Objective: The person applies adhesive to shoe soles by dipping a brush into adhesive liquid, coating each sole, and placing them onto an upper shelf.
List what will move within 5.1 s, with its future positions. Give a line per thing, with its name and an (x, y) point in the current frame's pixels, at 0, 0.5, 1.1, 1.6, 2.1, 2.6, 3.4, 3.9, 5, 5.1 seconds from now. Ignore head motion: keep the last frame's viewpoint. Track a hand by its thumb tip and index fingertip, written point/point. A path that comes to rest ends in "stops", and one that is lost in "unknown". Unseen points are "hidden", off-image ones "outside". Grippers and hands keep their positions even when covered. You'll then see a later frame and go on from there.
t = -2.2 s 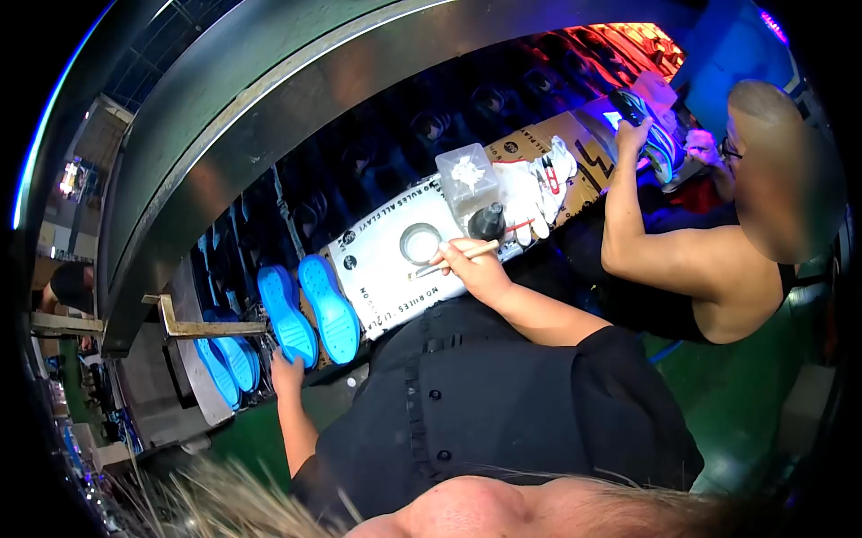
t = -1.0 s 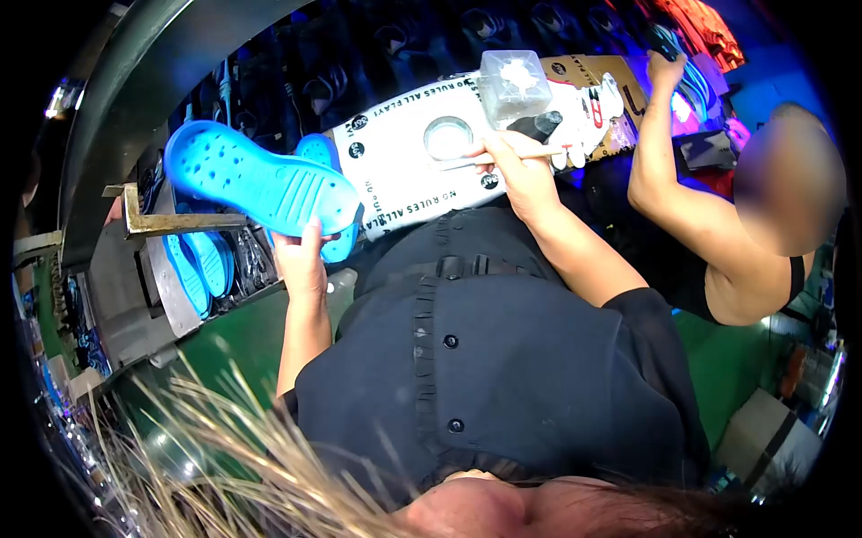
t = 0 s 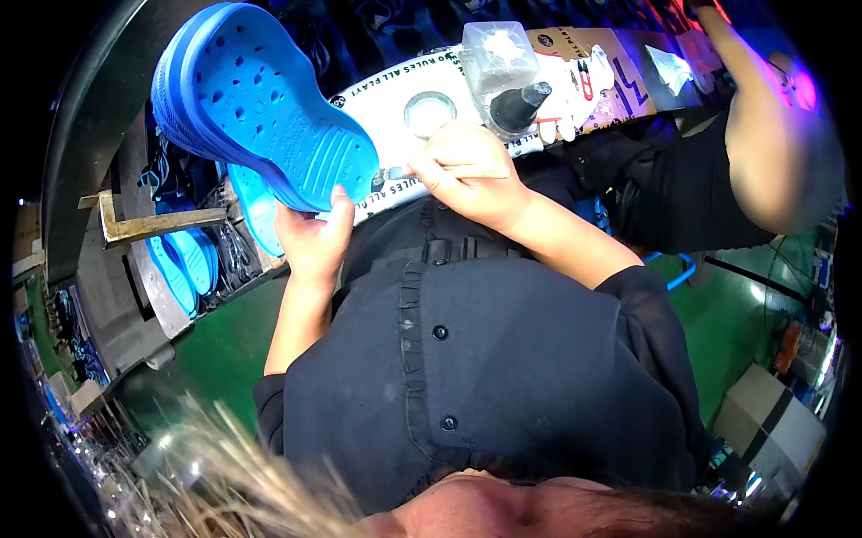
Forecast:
wooden-handled brush: (442, 172) (447, 176) (448, 170) (490, 149) (527, 134) (523, 133) (490, 145) (463, 155) (445, 174) (449, 173)
blue shoe sole: (269, 118) (270, 124) (273, 132) (240, 116) outside hidden hidden hidden hidden hidden
blue shoe sole: (339, 178) (339, 178) (339, 178) (339, 178) (339, 178) (339, 178) (253, 168) (256, 122) (274, 104) (271, 105)
left hand: (340, 188)/(313, 163) (343, 187)/(321, 166) (348, 190)/(328, 172) (328, 179)/(301, 154) outside (334, 149)/(320, 124) (279, 198)/(291, 204) (332, 177)/(308, 157) (354, 174)/(330, 153) (354, 173)/(329, 152)
right hand: (418, 168)/(421, 171) (424, 174)/(428, 174) (426, 160)/(427, 168) (469, 136)/(457, 151) (528, 112)/(503, 128) (515, 112)/(494, 129) (479, 124)/(463, 144) (440, 135)/(432, 154) (422, 170)/(429, 172) (420, 171)/(429, 172)

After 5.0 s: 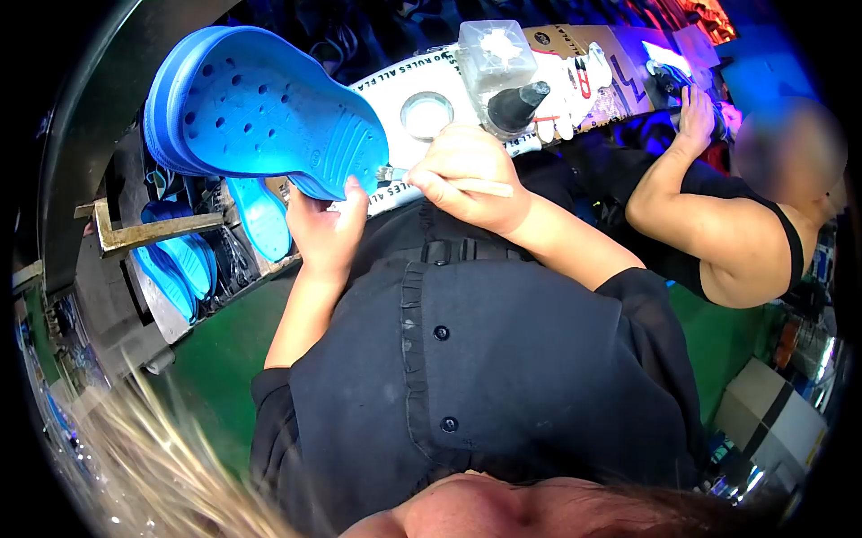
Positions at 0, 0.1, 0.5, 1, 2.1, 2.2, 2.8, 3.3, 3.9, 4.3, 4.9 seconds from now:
wooden-handled brush: (444, 182) (449, 181) (446, 183) (458, 179) (514, 147) (515, 147) (476, 144) (469, 137) (436, 165) (437, 164) (439, 174)
blue shoe sole: (269, 118) (266, 119) (257, 133) (256, 145) hidden hidden hidden hidden hidden hidden hidden
blue shoe sole: (261, 218) (261, 218) (261, 218) (261, 218) (261, 218) (261, 218) (256, 196) (232, 165) (264, 115) (270, 111) (262, 123)
right hand: (422, 179)/(428, 180) (419, 179)/(429, 179) (420, 176)/(425, 180) (431, 173)/(433, 175) (509, 129)/(489, 145) (510, 128)/(491, 143) (462, 129)/(447, 148) (455, 117)/(437, 138) (411, 159)/(412, 170) (412, 159)/(415, 165) (410, 174)/(417, 173)

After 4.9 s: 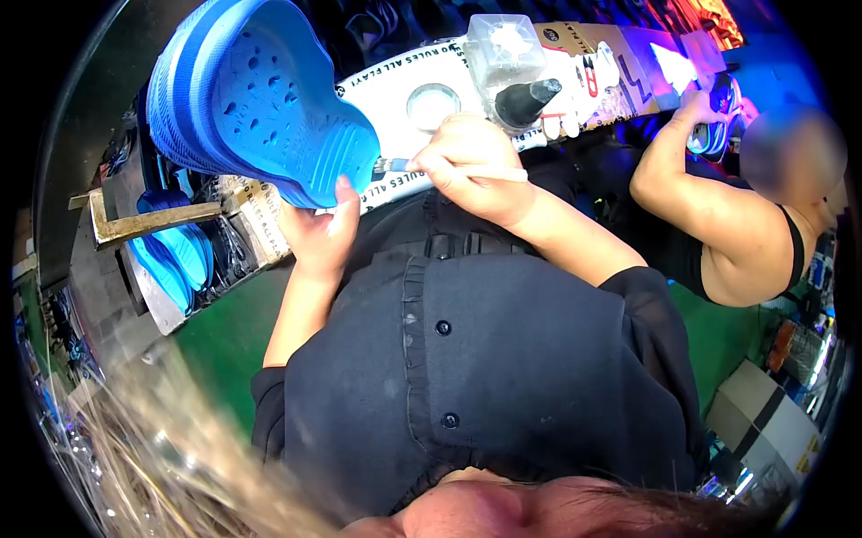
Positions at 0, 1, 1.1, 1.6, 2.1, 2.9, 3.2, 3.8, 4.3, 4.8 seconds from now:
wooden-handled brush: (451, 169) (454, 167) (475, 161) (465, 161) (531, 134) (510, 140) (496, 156) (476, 144) (447, 150) (449, 155)
blue shoe sole: (269, 110) (246, 114) (246, 113) (253, 115) outside hidden hidden hidden hidden hidden
left hand: (345, 180)/(318, 160) (334, 174)/(307, 153) (334, 173)/(305, 153) (344, 176)/(317, 154) (263, 169)/(237, 104) (553, 454)/(611, 395) outside (214, 270)/(219, 268) (194, 268)/(201, 264) (184, 296)/(203, 276)
right hand: (421, 168)/(428, 167) (426, 154)/(423, 163) (442, 146)/(436, 154) (438, 152)/(434, 161) (510, 118)/(495, 120) (503, 118)/(481, 136) (489, 133)/(471, 155) (465, 124)/(451, 142) (435, 127)/(424, 152) (435, 134)/(425, 157)

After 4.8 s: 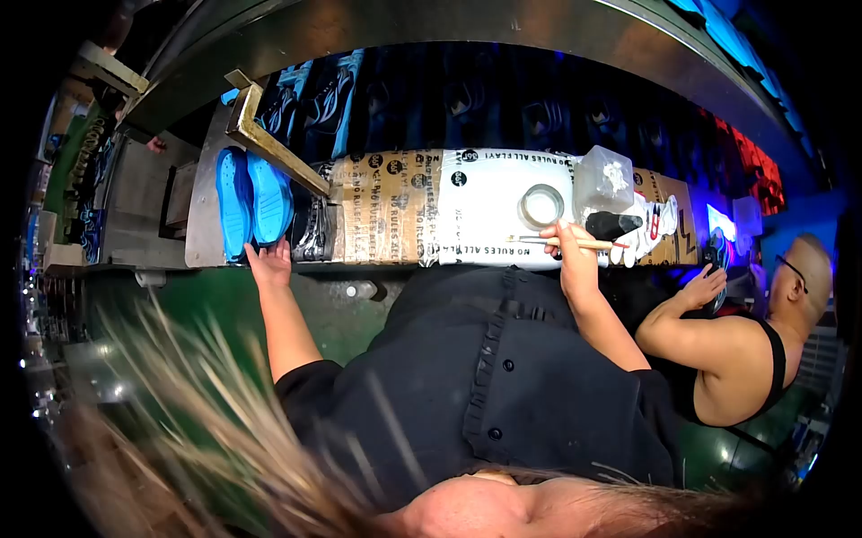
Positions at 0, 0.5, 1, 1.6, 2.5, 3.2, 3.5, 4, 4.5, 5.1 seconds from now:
wooden-handled brush: (563, 242) (561, 239) (560, 236) (555, 234) (583, 218) (584, 217) (597, 219) (571, 237) (564, 239) (568, 244)
blue shoe sole: hidden (221, 138) (266, 189) (296, 285) (410, 212) (418, 184) (429, 154) (451, 126) (449, 127) (445, 132)
blue shoe sole: (271, 198) (271, 198) (285, 191) (321, 252) (458, 171) stops
left hand: (244, 242)/(266, 238) (232, 245)/(259, 239) (268, 219)/(269, 218) (298, 331)/(292, 303) (394, 244)/(390, 239) (420, 238)/(421, 214) (459, 213)/(444, 191) (495, 214)/(481, 184) (489, 220)/(478, 191) (490, 220)/(478, 195)
right hand: (562, 223)/(544, 236) (562, 221)/(544, 233) (561, 218)/(545, 231) (553, 216)/(537, 229) (568, 207)/(565, 208) (579, 205)/(572, 207) (595, 205)/(582, 207) (564, 227)/(553, 228) (554, 230)/(547, 231) (555, 234)/(553, 232)

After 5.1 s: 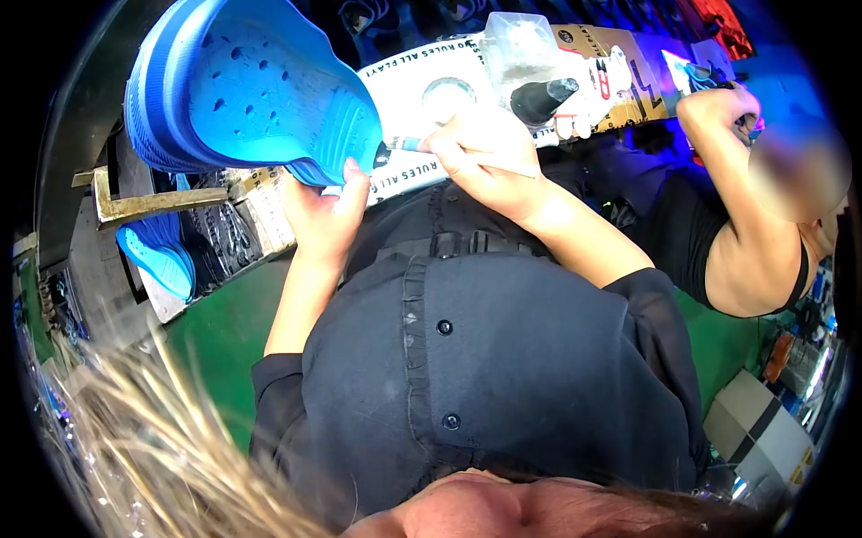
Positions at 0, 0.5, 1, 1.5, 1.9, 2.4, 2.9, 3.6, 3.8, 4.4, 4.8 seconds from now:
wooden-handled brush: (461, 155) (453, 162) (458, 166) (474, 157) (496, 137) (500, 148) (541, 124) (546, 133) (518, 130) (471, 130) (462, 132)
blue shoe sole: (263, 94) (259, 93) (232, 168) (227, 157) (254, 84) (253, 87) (312, 51) hidden hidden hidden hidden
left hand: (355, 163)/(326, 143) (356, 162)/(332, 142) (349, 158)/(322, 138) (344, 154)/(315, 139) (347, 151)/(316, 128) (355, 154)/(320, 129) (327, 171)/(316, 78) (321, 76)/(339, 53) (209, 250)/(209, 240) (174, 288)/(188, 283) (179, 280)/(182, 277)
right hand: (436, 149)/(434, 147) (429, 157)/(428, 155) (429, 156)/(427, 157) (439, 149)/(435, 153) (467, 124)/(454, 128) (469, 129)/(455, 139) (535, 104)/(517, 116) (543, 114)/(525, 129) (507, 113)/(493, 131) (465, 106)/(454, 127) (456, 109)/(446, 130)

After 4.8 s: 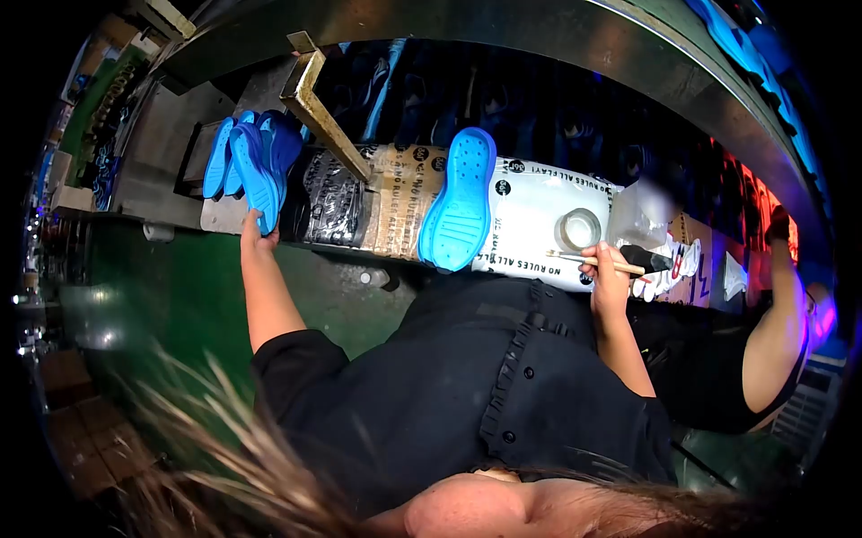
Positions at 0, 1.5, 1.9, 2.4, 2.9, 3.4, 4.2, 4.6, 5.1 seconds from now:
wooden-handled brush: (597, 261) (630, 255) (609, 242) (628, 252) (635, 271) (627, 275) (616, 277) (618, 273) (668, 294)
blue shoe sole: (255, 175) (405, 206) (478, 187) (536, 155) (591, 154) (585, 158) (578, 162) (585, 172) (602, 163)
blue shoe sole: (276, 164) (512, 213) (512, 213) (512, 213) (512, 213) (512, 213) (512, 213) (512, 213) hidden
left hand: (258, 208)/(260, 207) (388, 273)/(381, 244) (466, 244)/(449, 213) (513, 217)/(502, 189) (558, 223)/(552, 190) (554, 230)/(547, 199) (548, 235)/(543, 203) (547, 236)/(548, 218) (565, 218)/(549, 165)
right hand: (603, 244)/(586, 253) (625, 245)/(620, 246) (598, 234)/(597, 236) (624, 240)/(616, 242) (636, 260)/(623, 259) (622, 262)/(614, 264) (609, 264)/(602, 265) (616, 262)/(605, 263) (669, 277)/(653, 276)

